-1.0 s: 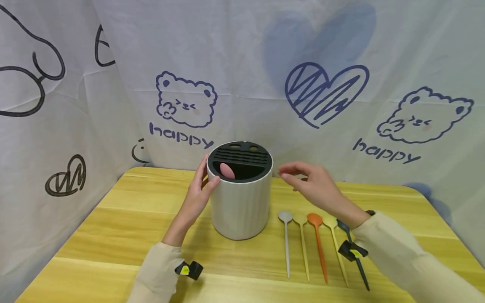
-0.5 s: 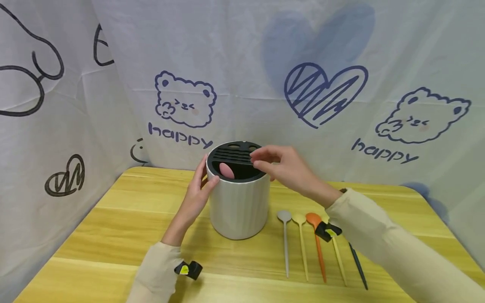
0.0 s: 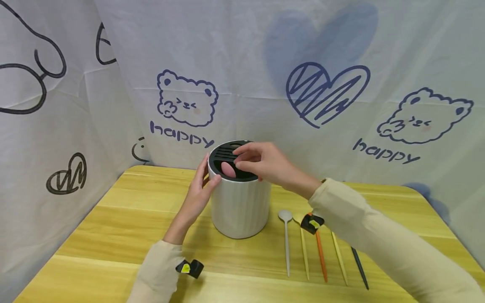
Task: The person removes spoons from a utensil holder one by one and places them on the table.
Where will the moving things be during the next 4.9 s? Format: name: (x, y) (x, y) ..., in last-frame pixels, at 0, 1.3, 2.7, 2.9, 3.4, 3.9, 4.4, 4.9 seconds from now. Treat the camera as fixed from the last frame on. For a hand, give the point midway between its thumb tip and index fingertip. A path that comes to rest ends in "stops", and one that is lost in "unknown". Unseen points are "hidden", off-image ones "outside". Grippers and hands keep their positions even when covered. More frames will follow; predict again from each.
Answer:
pink plastic spoon: (228, 170) (227, 170) (240, 162) (240, 159) (247, 143) (253, 135) (259, 122) (261, 126)
right hand: (234, 161) (228, 171) (241, 158) (242, 153) (249, 133) (255, 125) (264, 112) (265, 114)

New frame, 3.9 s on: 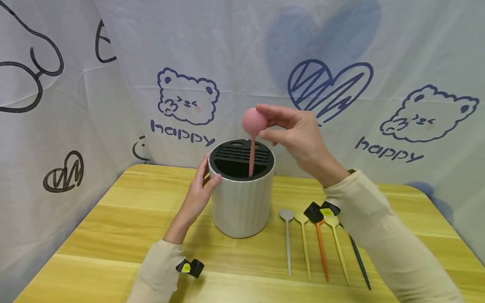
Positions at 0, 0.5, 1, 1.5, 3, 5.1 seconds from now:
pink plastic spoon: (254, 133) (260, 119) (263, 123) (264, 150) (302, 217) (367, 235)
right hand: (256, 123) (265, 109) (266, 111) (264, 137) (297, 195) (356, 217)

